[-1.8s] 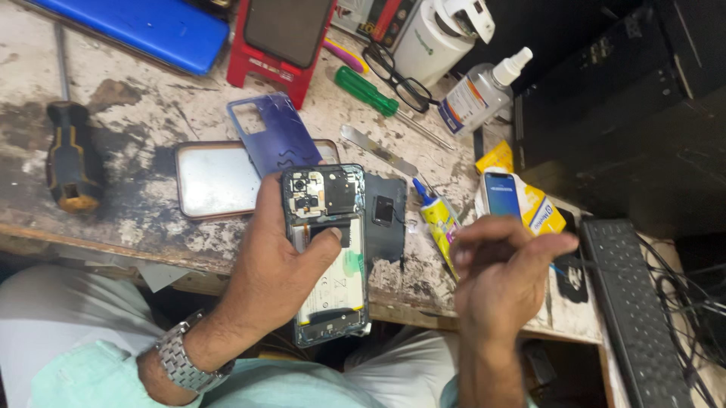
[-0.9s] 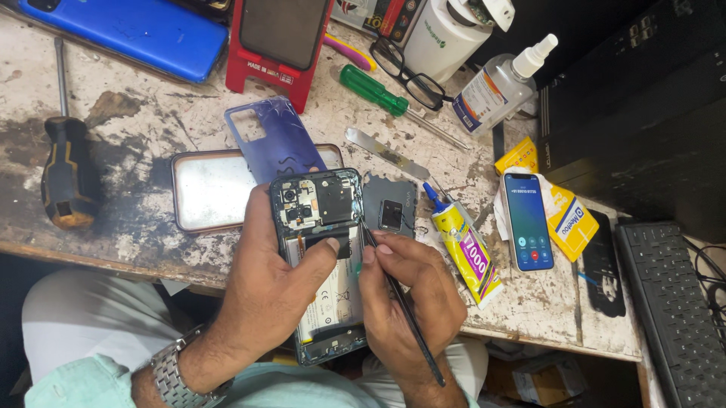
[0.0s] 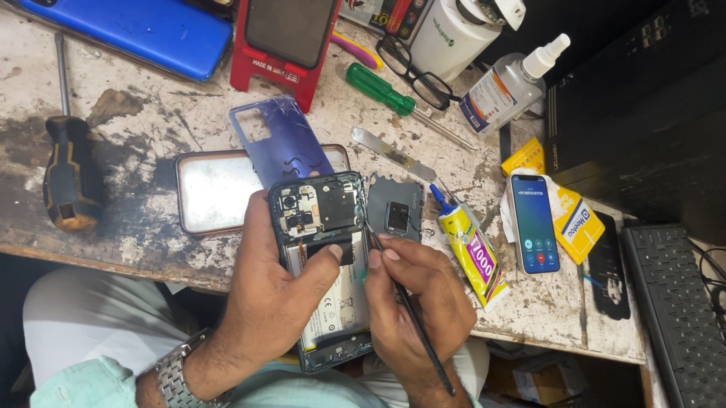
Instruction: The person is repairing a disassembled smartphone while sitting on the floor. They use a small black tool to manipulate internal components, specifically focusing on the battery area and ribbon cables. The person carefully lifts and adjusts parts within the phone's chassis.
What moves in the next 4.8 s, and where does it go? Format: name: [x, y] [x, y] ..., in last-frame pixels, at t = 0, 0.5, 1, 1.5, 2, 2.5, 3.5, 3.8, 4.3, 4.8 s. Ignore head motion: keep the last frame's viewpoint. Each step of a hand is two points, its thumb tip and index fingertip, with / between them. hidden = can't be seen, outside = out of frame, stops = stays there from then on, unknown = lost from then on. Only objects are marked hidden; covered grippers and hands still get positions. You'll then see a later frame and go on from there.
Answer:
opened smartphone with exposed battery: [323, 270] [330, 276] [330, 281] [334, 283] [333, 284] [332, 280] [331, 284] [332, 279] stops
black tweezers: [411, 313] [405, 303] [407, 292] [439, 257] [434, 240] [435, 256] [446, 324] [421, 327] [417, 326] [399, 320]
left hand: [332, 250]/[312, 200] [336, 257]/[316, 200] [339, 261]/[318, 205] [342, 263]/[323, 203] [342, 267]/[325, 201] [342, 263]/[325, 201] [341, 262]/[318, 203] [341, 258]/[317, 205] [342, 254]/[321, 206] [344, 254]/[320, 205]
right hand: [374, 257]/[392, 262] [372, 246]/[386, 250] [375, 234]/[389, 238] [391, 223]/[405, 225] [398, 220]/[411, 218] [395, 244]/[412, 238] [417, 277]/[435, 253] [392, 291]/[404, 264] [385, 279]/[385, 260] [381, 277]/[378, 255]

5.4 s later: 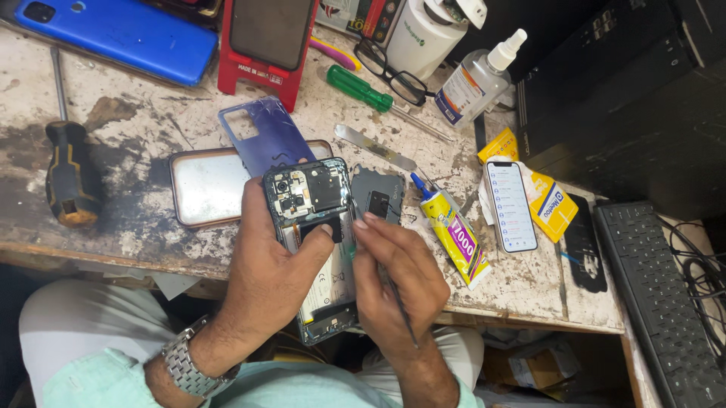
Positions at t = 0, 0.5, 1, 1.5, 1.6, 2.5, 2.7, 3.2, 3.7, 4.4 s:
opened smartphone with exposed battery: [315, 249] [315, 252] [316, 251] [321, 241] [320, 242] [312, 246] [314, 246] [319, 247] [298, 247] [292, 233]
black tweezers: [388, 278] [386, 277] [380, 277] [422, 244] [410, 251] [385, 278] [388, 279] [423, 258] [415, 255] hidden
yellow Meetoo packet: [534, 189] [534, 189] [534, 189] [534, 189] [534, 189] [534, 189] [534, 189] [534, 189] [534, 189] [509, 188]
left hand: [326, 228]/[301, 185] [323, 231]/[300, 187] [323, 234]/[298, 186] [327, 230]/[304, 176] [326, 227]/[303, 172] [320, 228]/[298, 177] [323, 231]/[300, 179] [324, 229]/[296, 179] [308, 228]/[284, 185] [297, 220]/[269, 179]
right hand: [364, 244]/[361, 225] [363, 241]/[359, 220] [358, 231]/[352, 211] [381, 220]/[387, 212] [375, 220]/[378, 212] [359, 228]/[357, 222] [361, 228]/[360, 222] [387, 235]/[392, 212] [389, 230]/[401, 217] [516, 205]/[543, 193]

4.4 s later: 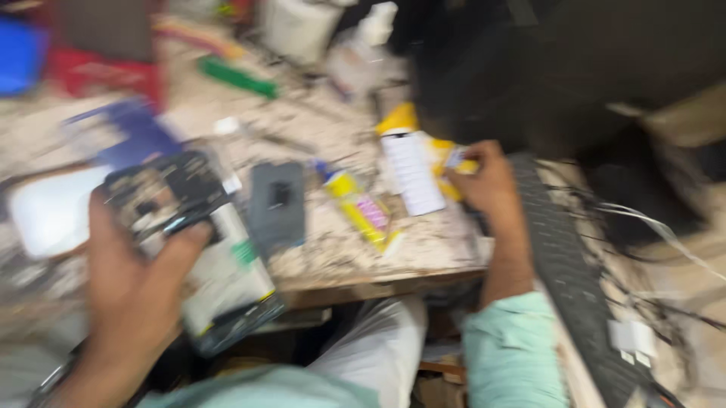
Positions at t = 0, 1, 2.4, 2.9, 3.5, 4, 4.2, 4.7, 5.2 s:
opened smartphone with exposed battery: [195, 249] [123, 268] [151, 254] [172, 265] [194, 261] [205, 262] [200, 247] stops
black tweezers: hidden hidden [367, 281] [351, 267] [338, 253] [359, 257] [384, 237] [373, 243] [370, 243]
yellow Meetoo packet: [437, 156] hidden [202, 247] stops
left hand: [196, 234]/[154, 195] [97, 233]/[90, 190] [134, 236]/[83, 190] [152, 261]/[105, 233] [155, 268]/[95, 221] [186, 281]/[160, 224] [252, 291]/[238, 230] [268, 296]/[270, 242] [270, 291]/[270, 245]

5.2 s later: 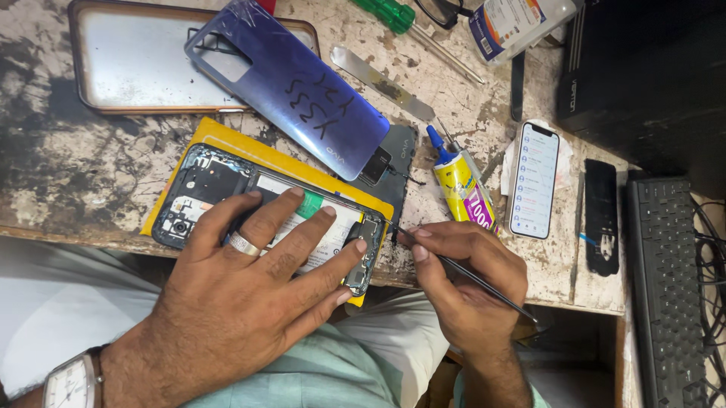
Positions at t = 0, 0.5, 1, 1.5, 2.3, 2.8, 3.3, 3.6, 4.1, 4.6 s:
black tweezers: [467, 274] [469, 252] [467, 264] [456, 259] [462, 259] [473, 287] [442, 263] [426, 251] [403, 233] hidden
left hand: [341, 302]/[354, 247] [336, 301]/[353, 244] [332, 303]/[348, 248] [331, 303]/[350, 247] [333, 303]/[340, 251] [331, 310]/[343, 253] stops
right hand: [417, 249]/[424, 243] [418, 235]/[418, 226] [420, 245]/[428, 239] [407, 238]/[415, 234] [408, 244]/[414, 232] [523, 290]/[423, 244] [423, 265]/[407, 230] [417, 260]/[399, 228] [428, 261]/[416, 234] [417, 259]/[403, 231]

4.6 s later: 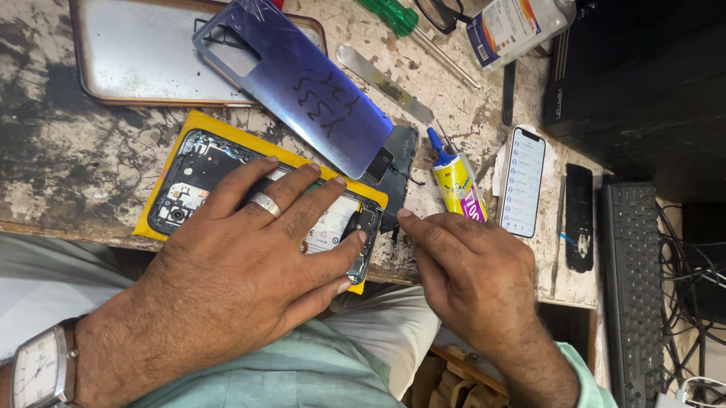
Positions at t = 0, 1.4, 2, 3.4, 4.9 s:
opened smartphone with exposed battery: [265, 207] [260, 217] [258, 217] [263, 225] [331, 264]
left hand: [339, 295]/[349, 240] [338, 298]/[349, 243] [335, 298]/[347, 243] [332, 296]/[348, 246] [407, 274]/[410, 261]
right hand: [416, 245]/[403, 218] [404, 238]/[386, 209] [395, 235]/[379, 207] [388, 215]/[376, 199] [464, 278]/[453, 259]

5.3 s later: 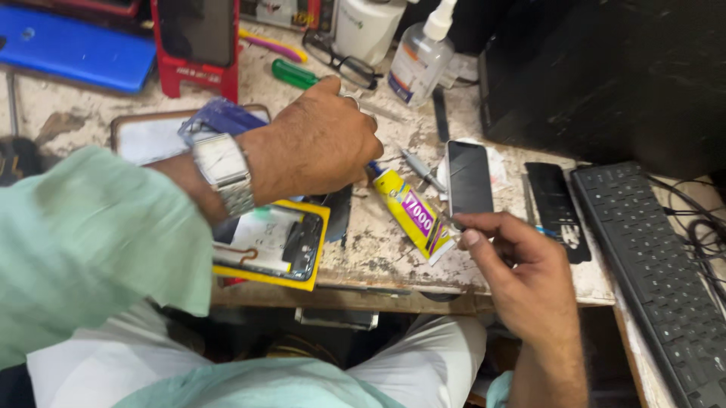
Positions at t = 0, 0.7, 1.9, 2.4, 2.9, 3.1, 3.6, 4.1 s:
opened smartphone with exposed battery: [233, 236] [233, 236] [211, 218] [208, 216] [207, 220] [207, 217] [203, 222] [203, 224]
black tweezers: [493, 241] [490, 263] [346, 291] [336, 284] [339, 283] [334, 283] [327, 278] [333, 280]
left hand: [354, 175]/[349, 161] [272, 288]/[298, 215] [283, 271]/[284, 213] [281, 270]/[283, 213] stops
right hand: [466, 236]/[459, 221] [447, 267]/[440, 232] [332, 261]/[330, 250] [326, 253]/[324, 240] [326, 256]/[325, 243] [324, 253]/[322, 240] [315, 242]/[315, 231] [319, 248]/[317, 235]

